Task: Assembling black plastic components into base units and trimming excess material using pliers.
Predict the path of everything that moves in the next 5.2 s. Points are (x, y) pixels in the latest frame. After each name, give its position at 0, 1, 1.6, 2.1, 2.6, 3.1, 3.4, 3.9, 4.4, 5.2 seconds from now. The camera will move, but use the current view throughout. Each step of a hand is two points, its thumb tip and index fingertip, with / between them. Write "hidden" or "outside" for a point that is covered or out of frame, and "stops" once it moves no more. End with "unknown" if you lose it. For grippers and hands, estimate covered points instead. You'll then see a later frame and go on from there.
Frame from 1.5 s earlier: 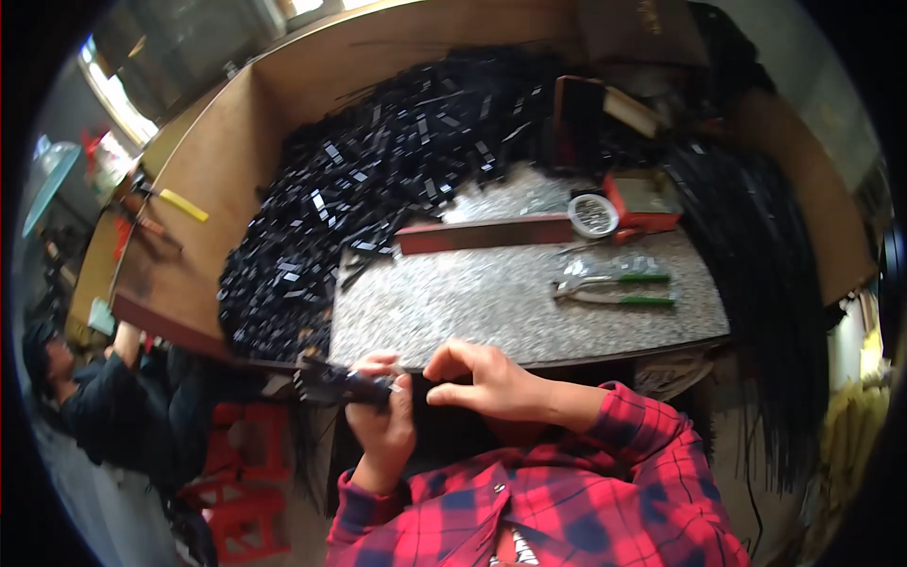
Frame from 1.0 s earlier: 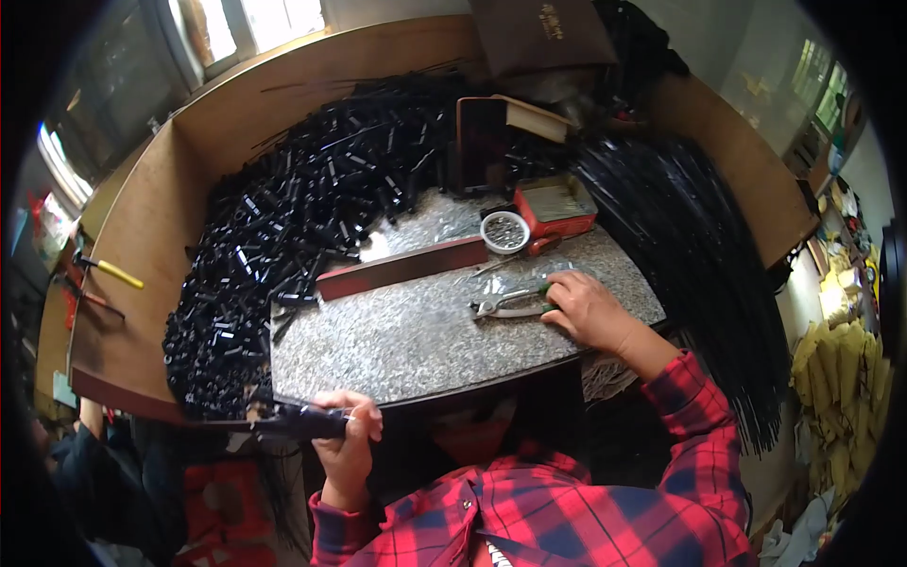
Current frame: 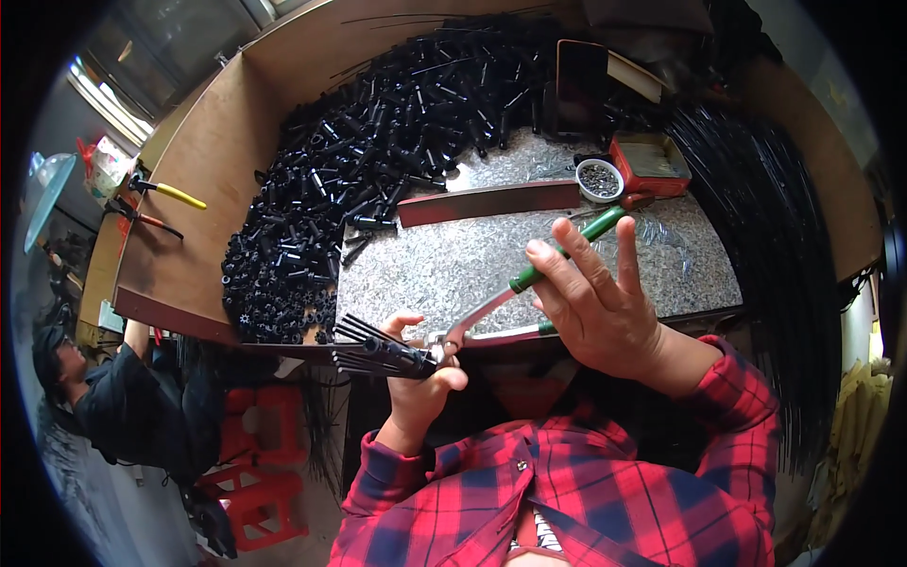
green-handled pliers: (513, 302) (510, 365) (522, 374) (517, 367) (515, 364) (525, 364) (532, 362) (521, 371) (538, 313) (529, 330)
black umbrella rib assembly: (390, 354) (433, 357) (448, 368) (413, 363) (401, 359) (422, 364) (433, 360) (420, 356) (382, 348) (411, 351)
left hand: (465, 379)/(414, 318) (496, 397)/(476, 356) (501, 406)/(483, 354) (472, 413)/(458, 331) (456, 408)/(444, 329) (471, 415)/(447, 349) (489, 411)/(453, 349) (460, 385)/(446, 347) (415, 384)/(429, 353) (477, 384)/(445, 345)
right hand: (544, 297)/(549, 272) (562, 393)/(557, 348) (568, 393)/(559, 348) (558, 391)/(562, 361) (553, 376)/(558, 349) (574, 359)/(573, 320) (584, 356)/(585, 318) (571, 379)/(576, 344) (594, 320)/(621, 305) (586, 309)/(599, 305)

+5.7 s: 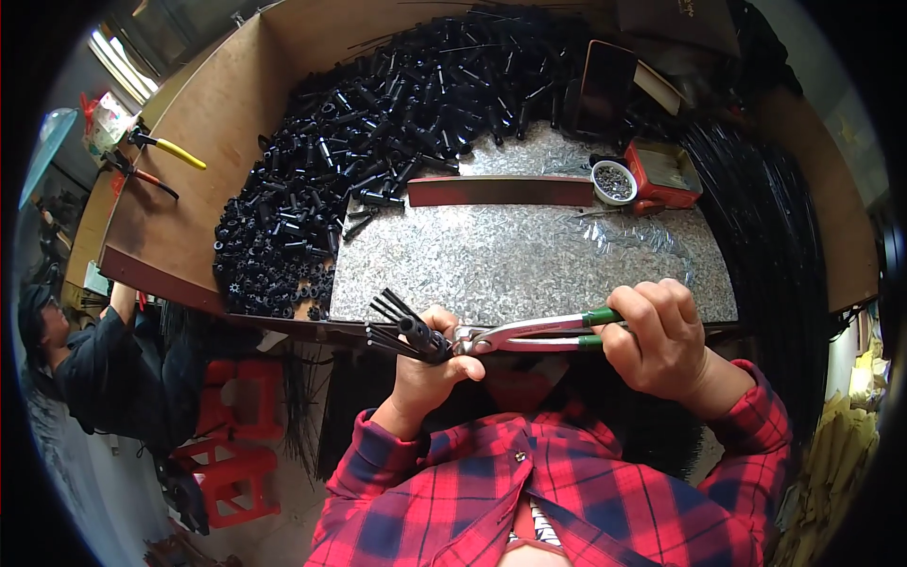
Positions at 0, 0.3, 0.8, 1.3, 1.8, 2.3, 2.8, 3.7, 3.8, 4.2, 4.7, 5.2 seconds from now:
green-handled pliers: (541, 335) (537, 377) (538, 361) (537, 364) (538, 364) (531, 360) (527, 347) (575, 175) (573, 174) (586, 151) (581, 162) (562, 191)
black umbrella rib assembly: (417, 336) (420, 365) (423, 354) (426, 351) (447, 348) (438, 344) (404, 339) (410, 353) (411, 352) (414, 344) (426, 340) (466, 330)
left hand: (481, 374)/(449, 332) (462, 409)/(456, 345) (485, 394)/(476, 341) (488, 400)/(483, 343) (502, 396)/(496, 345) (492, 398)/(490, 333) (468, 382)/(467, 318) (473, 390)/(458, 318) (475, 388)/(457, 318) (480, 376)/(457, 312) (489, 369)/(465, 313) (513, 359)/(494, 295)
right hand: (604, 324)/(620, 328) (588, 404)/(598, 380) (585, 397)/(595, 347) (586, 399)/(594, 347) (584, 387)/(573, 346) (576, 380)/(553, 350) (551, 372)/(564, 355) (612, 187)/(611, 181) (610, 188)/(611, 180) (619, 177)/(619, 166) (614, 181)/(620, 173) (577, 215)/(579, 203)

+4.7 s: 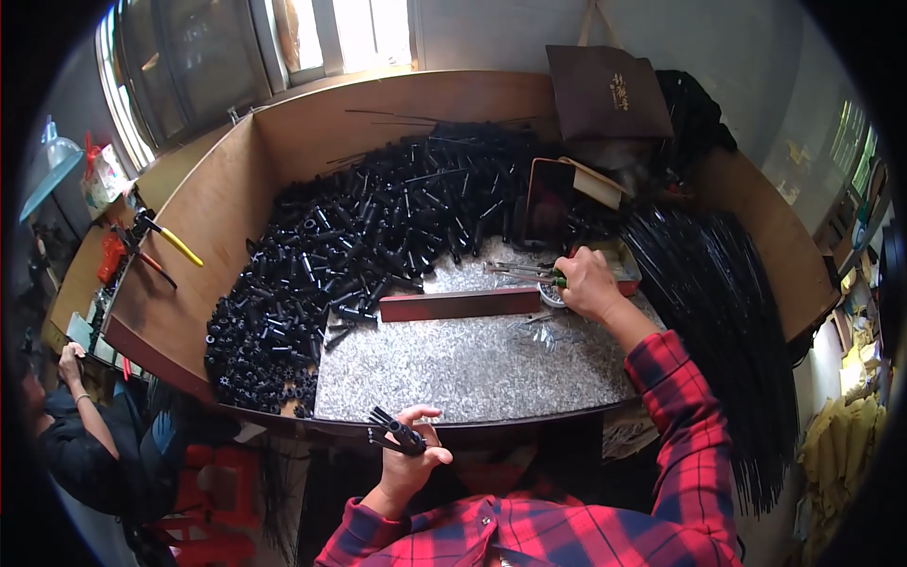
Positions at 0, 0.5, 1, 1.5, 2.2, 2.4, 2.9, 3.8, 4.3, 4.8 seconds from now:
green-handled pliers: (530, 272) (510, 304) (475, 377) (498, 405) (479, 435) (471, 434) (428, 416) (452, 454) stops
black umbrella rib assembly: (401, 435) (435, 426) (441, 429) (413, 441) (417, 454) (412, 454) (372, 448) (370, 453) (380, 456) (386, 455)
left hand: (457, 457)/(434, 412) (477, 448)/(458, 396) (486, 452)/(462, 392) (461, 472)/(434, 392) (456, 490)/(431, 398) (452, 493)/(430, 402) (410, 488)/(402, 401) (418, 492)/(422, 417) (437, 496)/(429, 420) (449, 482)/(428, 420)
right hand: (560, 285)/(565, 277) (525, 323)/(526, 312) (469, 395)/(475, 392) (460, 435)/(456, 431) (444, 458)/(440, 446) (442, 460)/(434, 447) (430, 470)/(439, 449) (504, 456)/(466, 431) (510, 449)/(472, 429) (515, 449)/(475, 426)

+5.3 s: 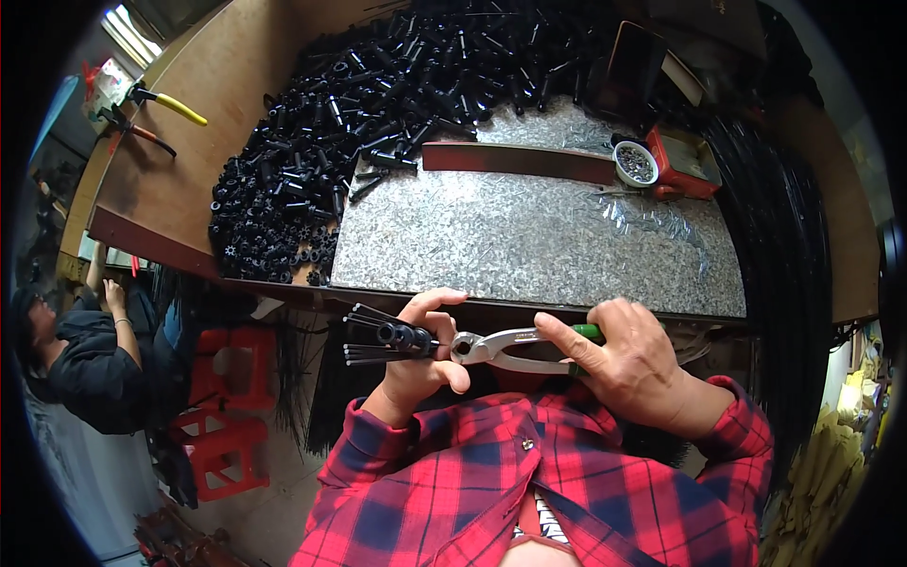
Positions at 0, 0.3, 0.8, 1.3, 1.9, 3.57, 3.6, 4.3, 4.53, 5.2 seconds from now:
green-handled pliers: (522, 350) (528, 364) (537, 335) (655, 270) stops
black umbrella rib assembly: (397, 337) (414, 362) (380, 323) (342, 296) (719, 323) (541, 271) (544, 269) (532, 275) (532, 271) (551, 291)
small black plastic notched cap: hidden hidden hidden hidden hidden hidden hidden (484, 186) (512, 212) (520, 226)
left hand: (465, 392)/(461, 293) (495, 397)/(480, 335) (434, 355)/(450, 289) (246, 286)/(318, 248) (543, 415)/(561, 385) (312, 270)/(301, 273) (313, 270)/(302, 273) (467, 205)/(480, 170) (499, 235)/(502, 187) (538, 247)/(520, 216)
right hand: (579, 355)/(540, 317) (589, 368)/(547, 334) (568, 373)/(550, 306) (532, 396)/(522, 388) (647, 357)/(639, 344) (540, 241)/(536, 247) (541, 240)/(538, 246) (529, 260)/(519, 245) (527, 258)/(510, 243) (530, 267)/(502, 249)

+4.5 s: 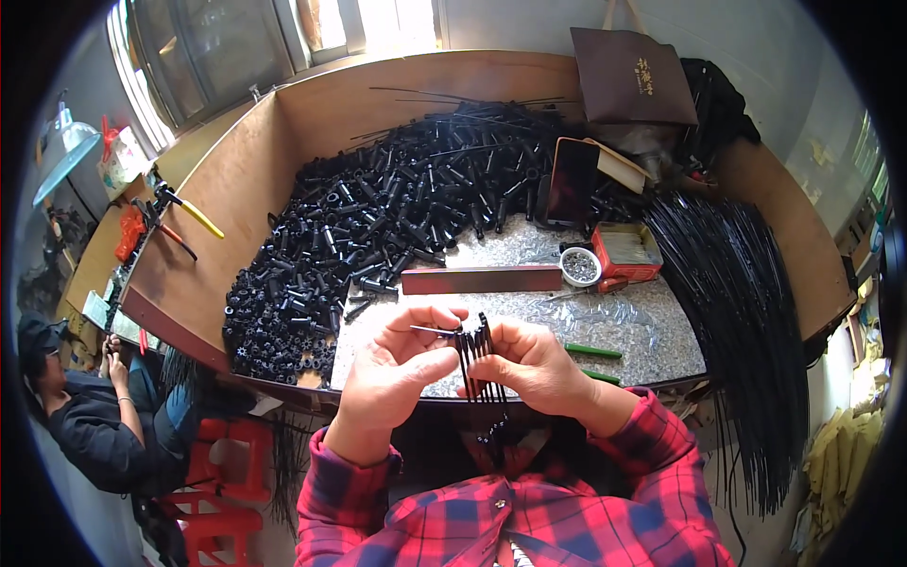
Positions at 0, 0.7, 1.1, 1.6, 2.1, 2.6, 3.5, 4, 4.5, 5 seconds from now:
black umbrella rib assembly: (482, 371) (492, 385) (493, 373) (492, 389) (492, 388) (494, 385) (486, 365) (475, 381) (467, 380) (467, 377)
small black plastic notched cap: (456, 333) (461, 342) hidden hidden hidden hidden hidden (400, 304) (407, 302) (427, 322)
left hand: (449, 349)/(448, 316) (475, 355)/(461, 335) (461, 333)/(468, 314) (486, 344)/(471, 324) (495, 347)/(472, 350) (477, 344)/(479, 341) (396, 314)/(395, 298) (400, 307)/(404, 282) (385, 311)/(401, 281) (413, 334)/(419, 300)
right hand: (476, 362)/(465, 352) (477, 369)/(457, 358) (483, 351)/(468, 354) (493, 365)/(471, 361) (490, 373)/(470, 369) (489, 366)/(474, 368) (477, 355)/(475, 354) (464, 365)/(455, 362) (458, 367)/(448, 360) (459, 363)/(446, 355)

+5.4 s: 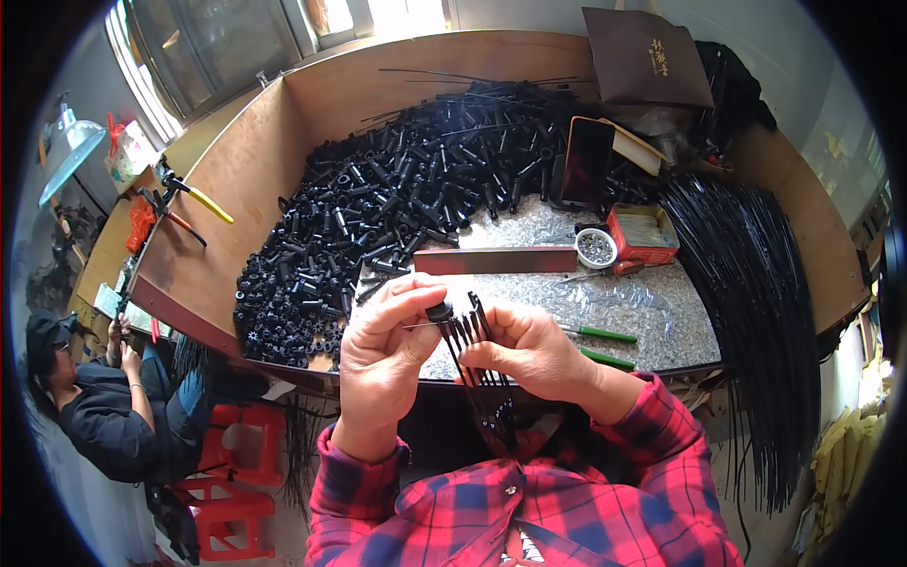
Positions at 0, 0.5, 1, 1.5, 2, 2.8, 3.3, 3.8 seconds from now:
green-handled pliers: (584, 342) (584, 342) (584, 342) (584, 342) (584, 342) (584, 342) (551, 334) (518, 360)
black umbrella rib assembly: (479, 363) (472, 367) (475, 383) (480, 365) (468, 370) (432, 371) (449, 385) (446, 403)
small black plastic notched cap: (439, 310) (436, 313) (447, 340) (452, 319) (449, 323) (430, 360) (448, 377) (444, 397)
left hand: (440, 337)/(435, 291) (432, 334)/(430, 297) (426, 355)/(431, 329) (448, 332)/(455, 261) (456, 342)/(441, 315) (450, 354)/(434, 348) (470, 374)/(455, 363) (479, 395)/(451, 381)
right hand: (465, 351)/(458, 345) (458, 347)/(452, 353) (455, 364)/(448, 370) (464, 365)/(468, 365) (462, 359)/(468, 352) (508, 379)/(532, 367) (572, 358)/(587, 341) (555, 366)/(580, 351)

